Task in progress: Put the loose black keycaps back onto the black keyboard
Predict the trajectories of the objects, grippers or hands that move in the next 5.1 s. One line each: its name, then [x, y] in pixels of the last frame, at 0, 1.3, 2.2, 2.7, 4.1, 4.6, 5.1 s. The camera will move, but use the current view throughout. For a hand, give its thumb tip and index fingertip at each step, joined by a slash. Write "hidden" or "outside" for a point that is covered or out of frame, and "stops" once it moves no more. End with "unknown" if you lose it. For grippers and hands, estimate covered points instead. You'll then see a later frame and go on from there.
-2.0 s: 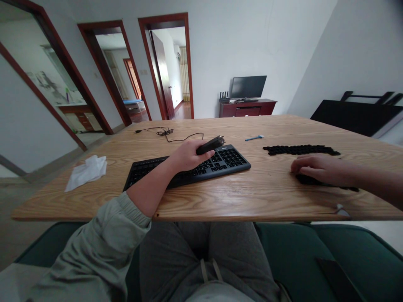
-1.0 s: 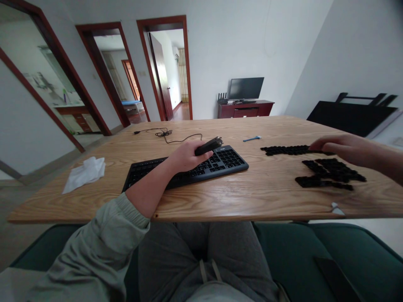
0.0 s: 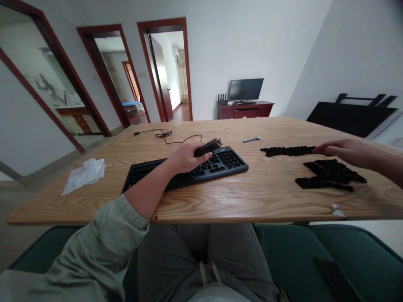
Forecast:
black handheld prying tool: [208, 148] [203, 139] [180, 131] [194, 133] [210, 141] [212, 144] [213, 146]
left hand: [211, 155]/[207, 156] [207, 147]/[204, 148] [188, 136]/[186, 145] [206, 146]/[201, 141] [194, 157]/[198, 155] [193, 156]/[196, 154] [195, 159]/[198, 158]

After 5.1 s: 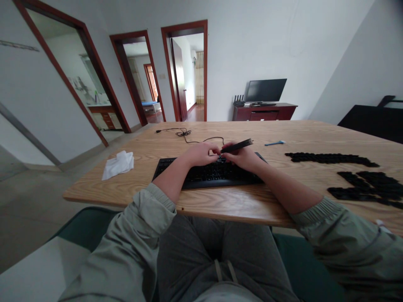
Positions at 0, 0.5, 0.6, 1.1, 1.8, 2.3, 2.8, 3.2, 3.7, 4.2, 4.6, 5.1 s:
black handheld prying tool: [237, 146] [237, 147] [238, 147] [240, 148] [239, 147] [240, 145] [239, 148] [238, 147] [242, 151] [247, 148] [243, 152] [244, 150]
right hand: [223, 155]/[222, 151] [223, 155]/[222, 150] [223, 155]/[222, 152] [224, 152]/[223, 152] [224, 149]/[224, 151] [224, 146]/[224, 149] [223, 150]/[223, 151] [224, 151]/[224, 152] [227, 154]/[226, 154] [231, 153]/[231, 147] [230, 159]/[227, 152] [232, 160]/[228, 155]

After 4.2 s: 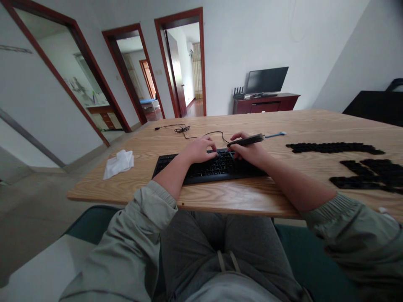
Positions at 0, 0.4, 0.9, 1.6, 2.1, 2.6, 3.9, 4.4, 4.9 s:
black handheld prying tool: [247, 141] [243, 145] [244, 144] [243, 140] [238, 140] [230, 137] [227, 134] stops
left hand: [217, 154]/[216, 153] [217, 153]/[215, 151] [219, 157]/[220, 154] [219, 157]/[222, 153] [223, 154]/[224, 151] [225, 152]/[226, 151] [228, 147]/[225, 150] [222, 149]/[220, 151] [221, 150]/[220, 151]
right hand: [231, 147]/[231, 141] [230, 153]/[227, 146] [232, 154]/[228, 149] [231, 152]/[226, 148] [224, 151]/[223, 151] [225, 143]/[225, 146] [225, 153]/[222, 157] [228, 153]/[224, 157] [228, 156]/[222, 158]

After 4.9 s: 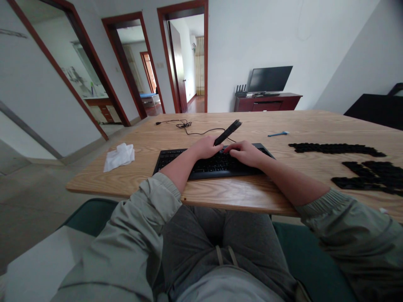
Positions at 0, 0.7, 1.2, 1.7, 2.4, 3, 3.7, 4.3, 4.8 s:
black handheld prying tool: [228, 133] [226, 133] [226, 130] [224, 130] [223, 124] [213, 123] [184, 111] [191, 111] [193, 112]
small black keycap: hidden hidden hidden hidden hidden hidden [267, 132] [378, 145] [366, 153]
left hand: [223, 146]/[222, 148] [222, 146]/[223, 147] [228, 141]/[224, 144] [227, 140]/[224, 142] [227, 132]/[226, 138] [221, 123]/[219, 135] [192, 107]/[195, 122] [199, 109]/[199, 124] [201, 109]/[202, 126]
right hand: [230, 153]/[224, 155] [229, 154]/[220, 150] [224, 154]/[216, 153] [223, 153]/[217, 154] [223, 153]/[217, 154] [225, 153]/[217, 153] [271, 133]/[266, 132] [362, 129]/[384, 137] [353, 148]/[372, 148]

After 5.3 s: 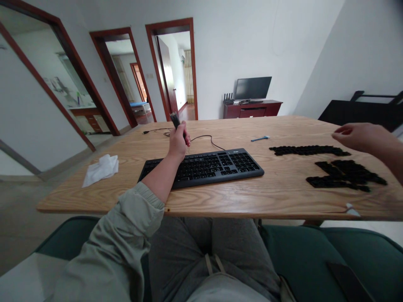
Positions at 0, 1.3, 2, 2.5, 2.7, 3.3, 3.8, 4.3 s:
black handheld prying tool: [176, 122] [200, 137] [205, 138] [211, 141] [211, 142] [214, 142] [216, 142] [218, 143]
left hand: [184, 120]/[185, 134] [212, 140]/[207, 142] [213, 155]/[214, 140] [203, 158]/[207, 152] [200, 156]/[203, 151] [201, 161]/[203, 160] stops
right hand: [321, 133]/[335, 136] [212, 152]/[210, 151] [205, 145]/[204, 138] [206, 143]/[212, 141] [207, 143]/[214, 141] [209, 142]/[217, 140] [211, 142]/[220, 141] [213, 142]/[221, 140]

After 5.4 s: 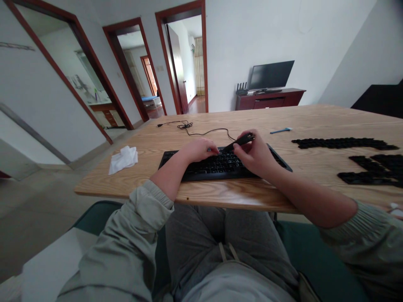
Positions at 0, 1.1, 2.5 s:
black handheld prying tool: [239, 143] [241, 141] [223, 132]
left hand: [215, 154]/[218, 155] [216, 154]/[218, 155] [218, 143]/[220, 138]
right hand: [233, 147]/[239, 139] [233, 144]/[241, 138] [224, 155]/[215, 152]

